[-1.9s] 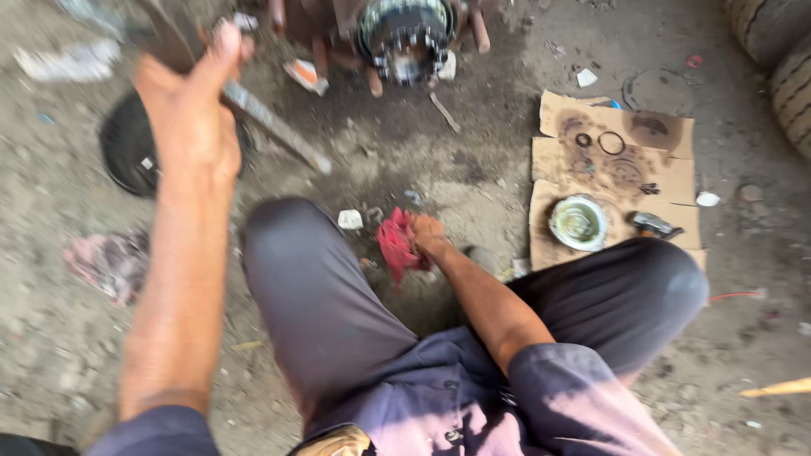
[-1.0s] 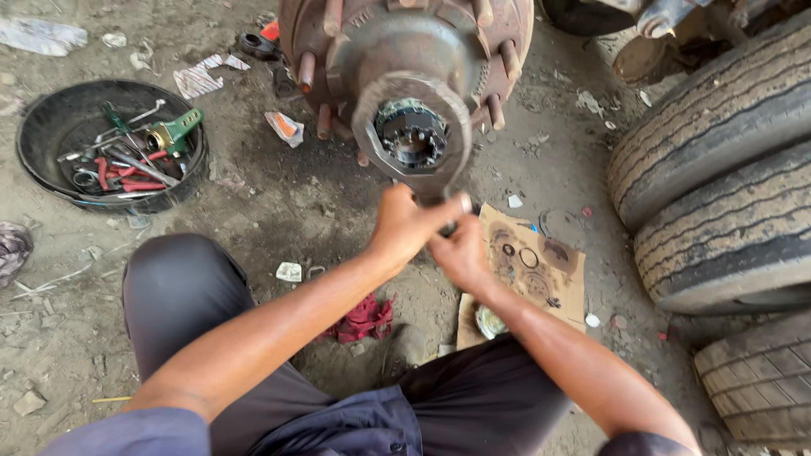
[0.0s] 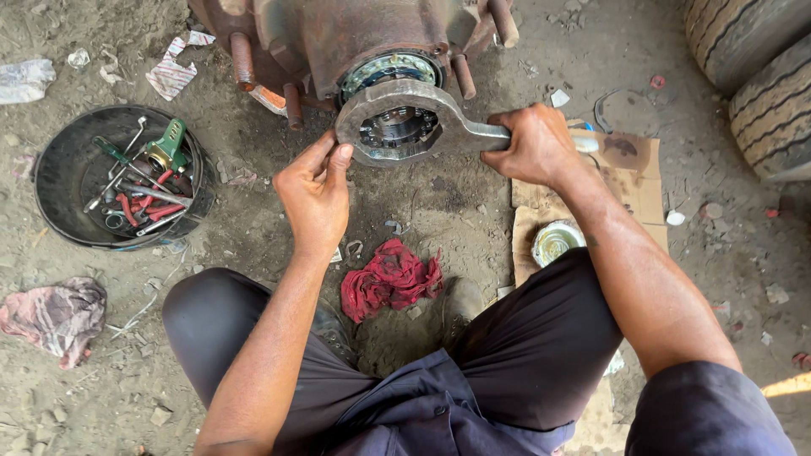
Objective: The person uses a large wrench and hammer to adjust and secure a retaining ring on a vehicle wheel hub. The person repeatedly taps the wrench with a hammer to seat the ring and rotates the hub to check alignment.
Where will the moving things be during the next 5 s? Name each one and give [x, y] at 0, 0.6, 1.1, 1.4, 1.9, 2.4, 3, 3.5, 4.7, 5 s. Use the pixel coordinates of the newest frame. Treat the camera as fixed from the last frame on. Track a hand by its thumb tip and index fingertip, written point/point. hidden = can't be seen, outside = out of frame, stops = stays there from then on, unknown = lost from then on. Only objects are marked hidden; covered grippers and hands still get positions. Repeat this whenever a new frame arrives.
large steel ring wrench: [466, 136] [481, 107] [489, 105] [491, 103] [495, 98] [495, 97] [495, 100] [490, 107] [474, 131] [462, 145]
left hand: [348, 145]/[338, 124] [356, 151]/[356, 137] [361, 151]/[359, 133] [365, 155]/[367, 150] [368, 149]/[373, 146] [359, 139]/[367, 152] [369, 148]/[368, 154] [373, 141]/[362, 135] [365, 136]/[348, 119] [373, 126]/[351, 106]
right hand: [493, 152]/[490, 134] [516, 111]/[513, 100] [511, 102]/[518, 96] [521, 98]/[523, 93] [526, 89]/[528, 88] [521, 97]/[521, 87] [519, 90]/[522, 89] [525, 103]/[532, 100] [505, 131]/[522, 132] [491, 153]/[494, 152]

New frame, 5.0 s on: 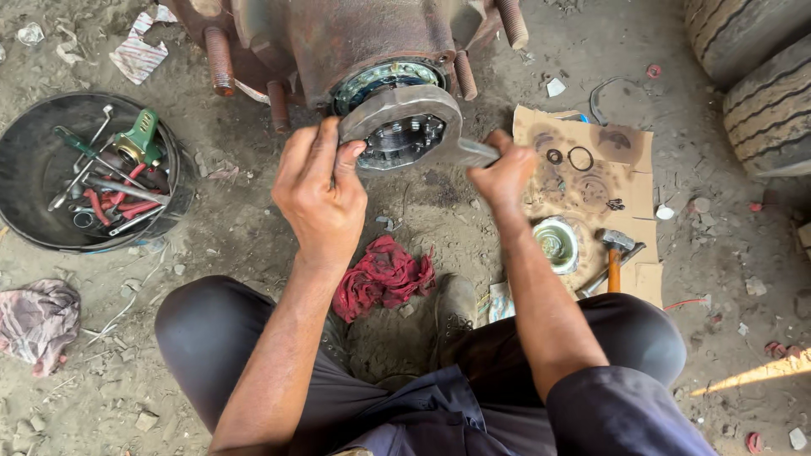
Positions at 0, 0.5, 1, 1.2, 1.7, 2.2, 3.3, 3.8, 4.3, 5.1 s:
large steel ring wrench: [454, 147] [405, 165] [387, 166] [356, 163] [360, 156] [356, 155] [353, 160] [381, 190] [334, 183] [329, 165]
castellated hub retaining nut: [399, 130] [396, 132] [398, 129] [394, 123] [397, 124] [383, 137] [375, 146] stops
left hand: [358, 136]/[333, 115] [318, 165]/[303, 151] [409, 174]/[388, 163] [356, 180]/[330, 179] [355, 175]/[339, 181] [351, 178]/[339, 177] [342, 192]/[329, 192] [336, 189]/[321, 193] [325, 198]/[304, 173] [314, 169]/[303, 162]
right hand: [481, 149]/[484, 147] [391, 177]/[397, 181] [394, 174]/[363, 164] [323, 179]/[297, 173] [385, 176]/[373, 175] [452, 105]/[456, 87] [454, 103]/[458, 94] [549, 137]/[505, 104] [451, 102]/[480, 31] [450, 97]/[454, 24]

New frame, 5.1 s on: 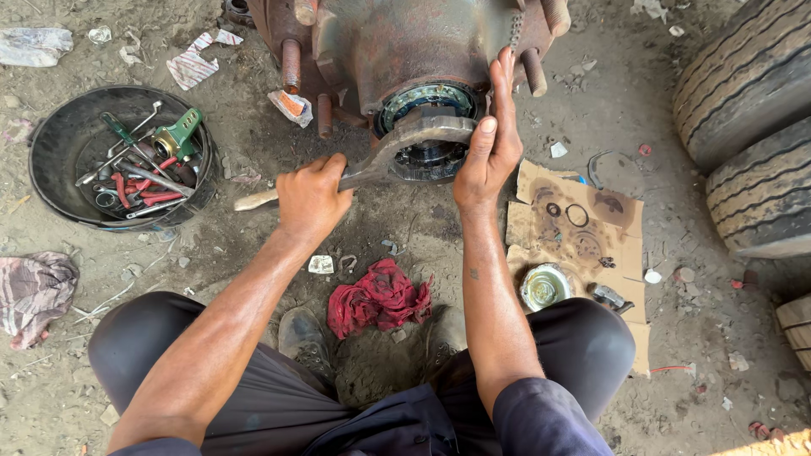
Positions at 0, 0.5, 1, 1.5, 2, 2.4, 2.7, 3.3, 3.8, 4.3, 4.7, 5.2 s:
large steel ring wrench: [367, 171] [359, 169] [352, 164] [344, 153] [337, 145] [341, 151] [339, 152] [338, 154] [343, 155] [334, 150] stops
left hand: [347, 178]/[340, 170] [332, 180]/[333, 161] [324, 176]/[327, 154] [305, 151]/[317, 134] [298, 140]/[304, 130] [305, 147]/[305, 129] [334, 148]/[304, 131] [361, 190]/[357, 195] [254, 106]/[270, 146] [255, 99]/[273, 138] [261, 106]/[272, 140] [268, 113]/[275, 141]
right hand: [488, 121]/[497, 65] [496, 120]/[493, 74] [501, 127]/[500, 82] [506, 137]/[511, 90] [504, 145]/[505, 100] [503, 142]/[500, 100] [499, 137]/[492, 97] [490, 135]/[486, 97] [510, 143]/[505, 93] [504, 144]/[498, 97] [501, 138]/[505, 93] [498, 146]/[496, 99]

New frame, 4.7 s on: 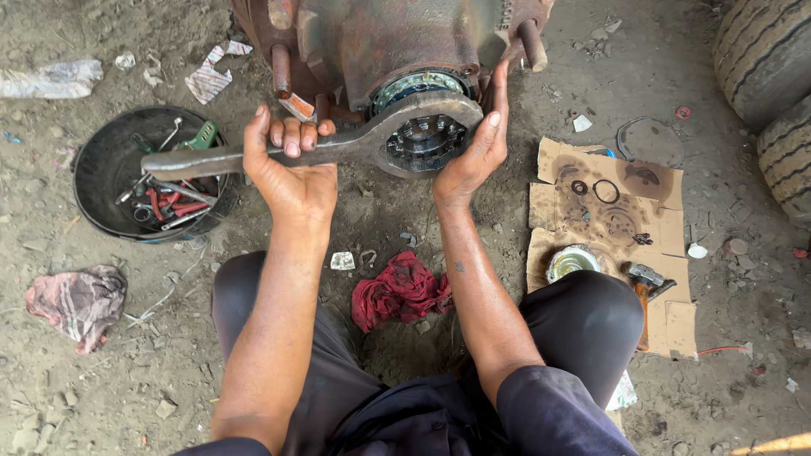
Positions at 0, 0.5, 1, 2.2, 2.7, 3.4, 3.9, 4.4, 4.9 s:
large steel ring wrench: [333, 149] [331, 149] [333, 150] [328, 146] [323, 144] [323, 139] [311, 107] [317, 96] [303, 88]
left hand: [255, 110]/[270, 143] [262, 117]/[272, 143] [262, 117]/[272, 143] [252, 107]/[265, 138] [253, 103]/[267, 136] [245, 87]/[268, 127] [278, 32]/[293, 93] [278, 8]/[296, 74] outside/[273, 46]
right hand: [499, 116]/[502, 68] [496, 125]/[492, 75] [497, 125]/[491, 76] [498, 129]/[482, 81] [500, 134]/[501, 81] [498, 143]/[501, 89] [490, 158]/[491, 105] [492, 141]/[494, 91] [494, 133]/[494, 76]

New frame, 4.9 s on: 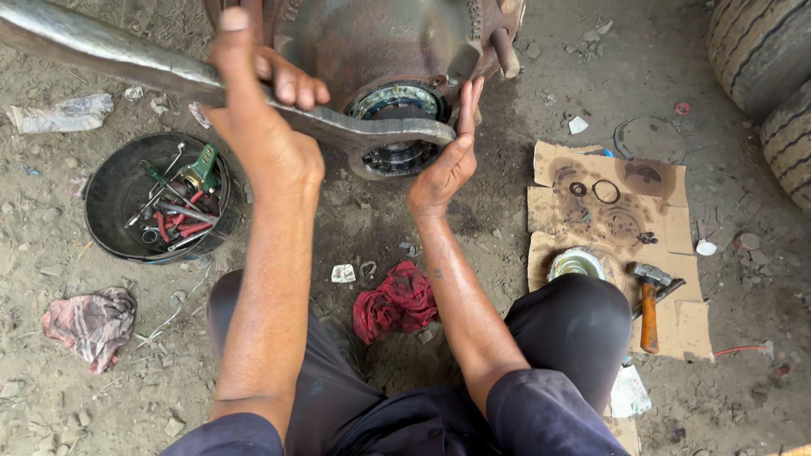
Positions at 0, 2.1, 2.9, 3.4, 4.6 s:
large steel ring wrench: [279, 108] [408, 125] [514, 119] [433, 199] [388, 186]
castellated hub retaining nut: [399, 144] hidden [425, 151] [462, 159] [441, 142]
left hand: [218, 21]/[247, 70] [509, 17]/outside [460, 271]/[455, 258] [363, 228]/[348, 236] [318, 225]/[324, 228]
right hand: [470, 139]/[469, 84] outside [644, 72]/[674, 50] [398, 215]/[404, 221] [349, 187]/[357, 186]

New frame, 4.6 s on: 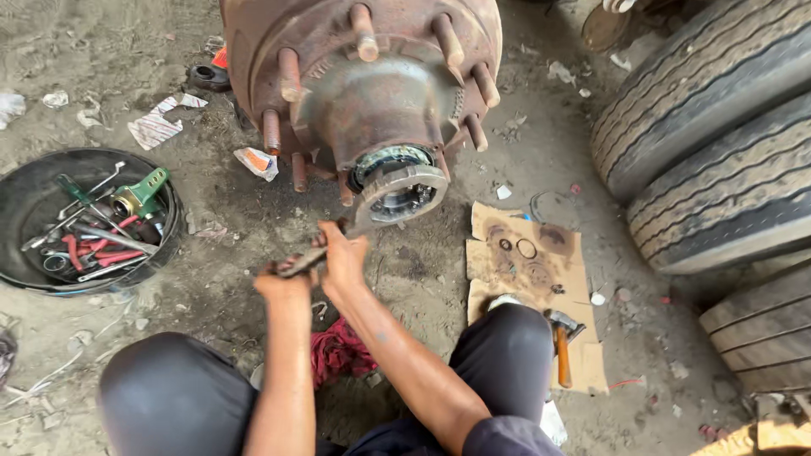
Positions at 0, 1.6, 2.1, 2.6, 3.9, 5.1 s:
large steel ring wrench: [352, 228] [456, 148] [484, 228] [500, 275] [463, 198] [449, 209]
rusty studded wheel hub: [374, 89] [374, 89] [396, 93] [419, 97] [390, 111] [390, 111]
left hand: [271, 262]/[278, 264] [558, 101]/[546, 92] unknown

